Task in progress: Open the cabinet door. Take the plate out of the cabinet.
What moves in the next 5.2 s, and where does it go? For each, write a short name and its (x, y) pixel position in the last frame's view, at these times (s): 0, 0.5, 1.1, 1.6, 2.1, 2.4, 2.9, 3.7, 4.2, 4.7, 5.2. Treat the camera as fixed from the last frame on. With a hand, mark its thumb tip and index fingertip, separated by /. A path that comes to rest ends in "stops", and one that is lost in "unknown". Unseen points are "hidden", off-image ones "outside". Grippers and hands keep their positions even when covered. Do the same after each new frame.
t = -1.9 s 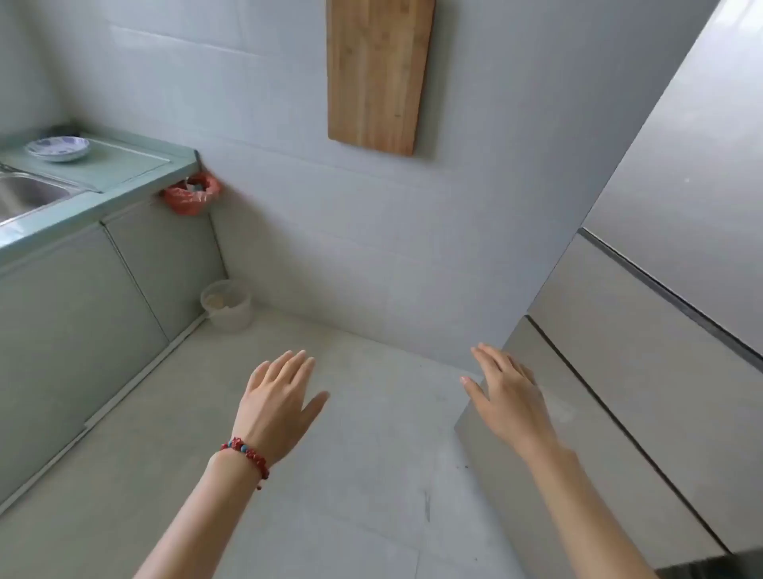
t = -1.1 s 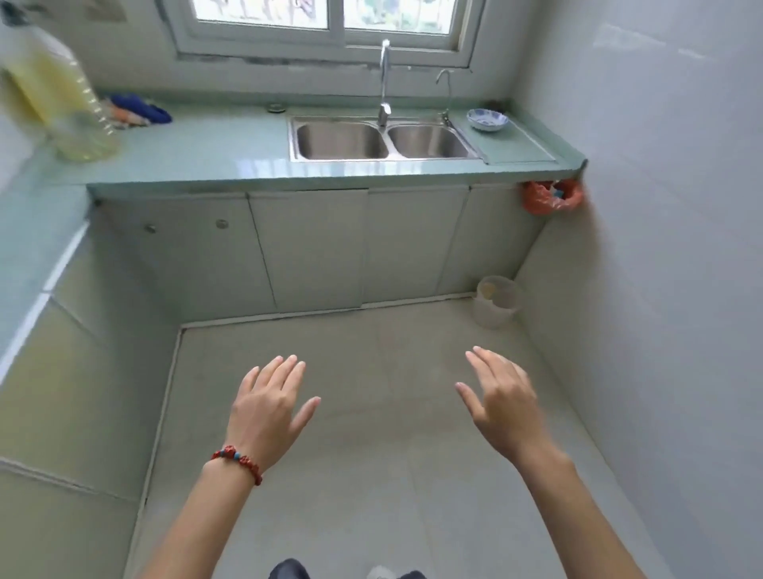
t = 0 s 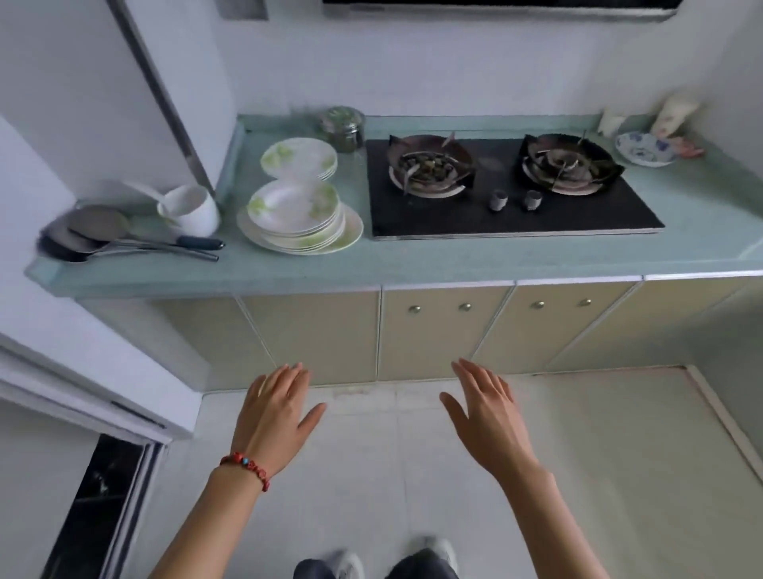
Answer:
beige cabinet door: (215, 340) (215, 340) (215, 340) (215, 328) (204, 326) (180, 339) (153, 353) (131, 377) (109, 387) (84, 386) (84, 386)
beige cabinet door: (317, 337) (317, 337) (317, 337) (329, 327) (323, 324) (321, 328) (322, 338) (327, 364) (327, 372) (328, 361) (328, 361)
left hand: (325, 383)/(299, 392) (226, 360)/(208, 372) (223, 318)/(217, 314) (215, 298)/(211, 291) (214, 307)/(208, 301) (203, 326)/(199, 325) (174, 361)/(168, 360) (113, 407)/(112, 404) (47, 437)/(44, 433) (100, 440)/(101, 418) (186, 413)/(182, 386)
right hand: (442, 389)/(454, 357) (313, 344)/(317, 320) (262, 312)/(262, 306) (250, 297)/(249, 289) (243, 310)/(246, 304) (244, 319)/(245, 320) (258, 355)/(257, 356) (302, 395)/(297, 396) (323, 410)/(334, 403) (233, 432)/(249, 408) (264, 389)/(278, 372)

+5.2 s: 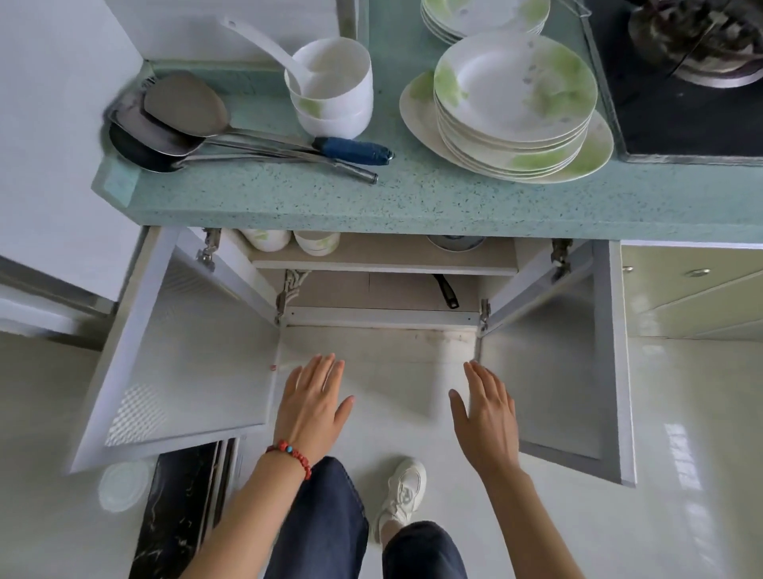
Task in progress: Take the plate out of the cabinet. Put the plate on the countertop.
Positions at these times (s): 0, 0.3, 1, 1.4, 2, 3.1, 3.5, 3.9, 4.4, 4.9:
blue and white floral plate: (457, 241) (457, 241) (457, 241) (457, 241) (449, 235) (456, 293) (483, 327) (544, 356) outside outside
left hand: (345, 409)/(334, 371) (378, 349)/(365, 325) (407, 278)/(400, 258) (420, 242)/(414, 226) (420, 224)/(430, 224) (415, 295)/(421, 279) (418, 327)/(421, 305) (448, 333)/(460, 310) (561, 445)/(597, 427) outside
right hand: (454, 390)/(467, 363) (458, 354)/(471, 332) (463, 287)/(474, 274) (478, 249)/(478, 241) (484, 233)/(482, 231) (490, 313)/(485, 303) (519, 365)/(519, 347) (575, 418)/(585, 395) outside outside

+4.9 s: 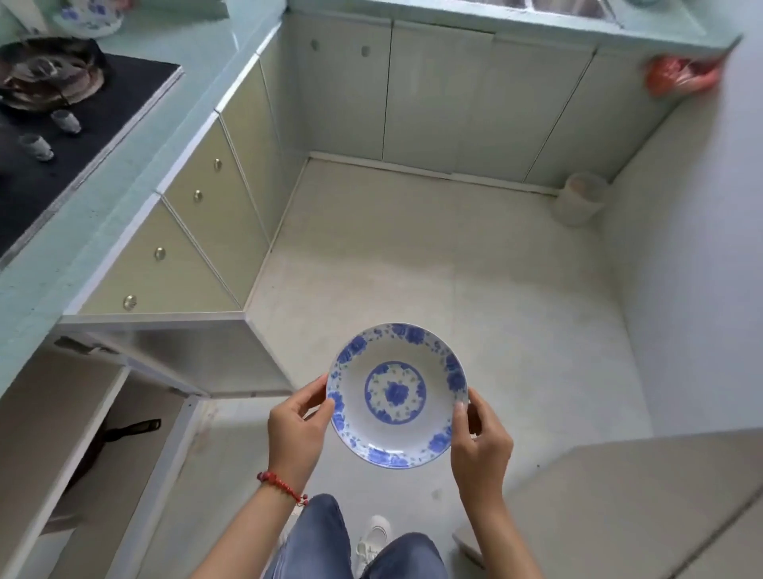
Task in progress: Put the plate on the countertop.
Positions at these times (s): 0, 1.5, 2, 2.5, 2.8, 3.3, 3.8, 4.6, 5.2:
blue and white floral plate: (397, 395) (490, 74) (454, 23) (395, 6) (371, 9) (300, 2) outside (196, 24) (177, 31)
left hand: (331, 399)/(329, 373) (453, 80)/(454, 65) (423, 31)/(423, 15) (376, 24)/(368, 12) (363, 31)/(352, 13) (293, 22)/(281, 1) (223, 13)/(210, 2) (188, 38)/(171, 26) (169, 45)/(155, 42)
right hand: (458, 403)/(456, 385) (525, 77)/(524, 65) (483, 23)/(481, 12) outside outside outside outside (211, 17)/(202, 15) (191, 20)/(185, 21)

